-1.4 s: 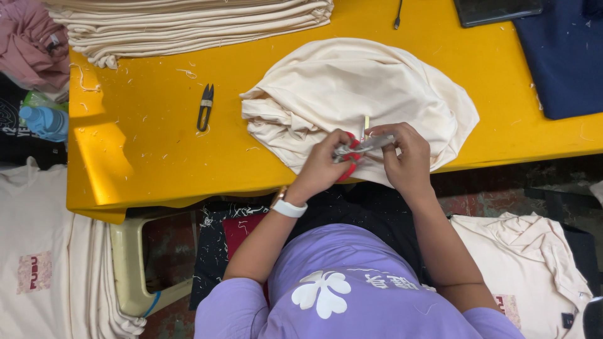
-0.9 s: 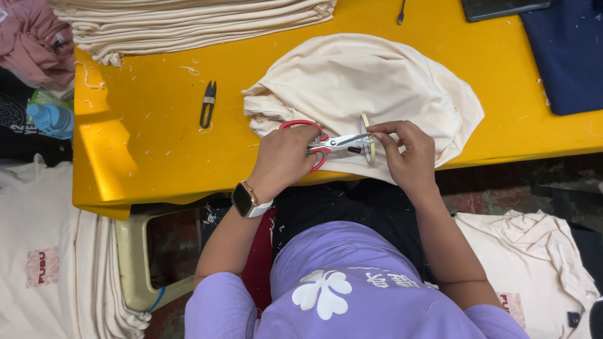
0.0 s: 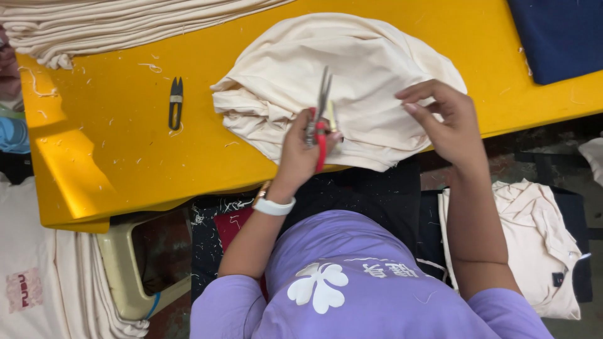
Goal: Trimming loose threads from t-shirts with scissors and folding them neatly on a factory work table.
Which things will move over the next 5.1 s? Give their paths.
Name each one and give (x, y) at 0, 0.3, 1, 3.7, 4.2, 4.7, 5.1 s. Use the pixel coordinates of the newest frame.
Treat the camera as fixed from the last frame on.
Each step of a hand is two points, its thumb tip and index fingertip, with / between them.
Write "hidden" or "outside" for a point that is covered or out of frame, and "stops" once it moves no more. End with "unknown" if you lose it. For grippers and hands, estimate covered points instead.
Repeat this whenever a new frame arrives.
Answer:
red-handled scissors: (318, 122) (172, 109) (142, 116) (128, 160) stops
thin tape roll: (332, 118) (200, 98) (105, 136) stops
cream t-shirt: (341, 87) (341, 87) (338, 89) hidden hidden (349, 152) (343, 109)
left hand: (337, 136)/(323, 124) (175, 126)/(164, 118) (143, 130)/(137, 126) unknown
right hand: (402, 110)/(403, 106) (417, 163)/(416, 159) (373, 129)/(381, 137) unknown

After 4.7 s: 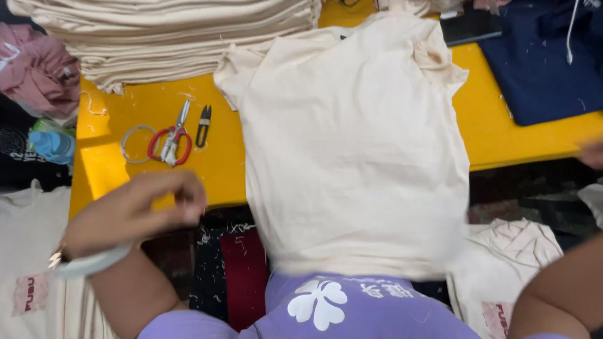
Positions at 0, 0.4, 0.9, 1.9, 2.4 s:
cream t-shirt: (351, 151) (347, 126) (343, 133) (356, 87) (335, 148)
left hand: (196, 210)/(200, 207) (256, 149)/(248, 156) (248, 164)/(230, 147) (166, 39)/(173, 22) (143, 95)/(168, 101)
right hand: (564, 134)/(554, 133) (463, 123)/(469, 129) (460, 157)/(469, 141) (582, 39)/(566, 29) (540, 101)/(520, 99)

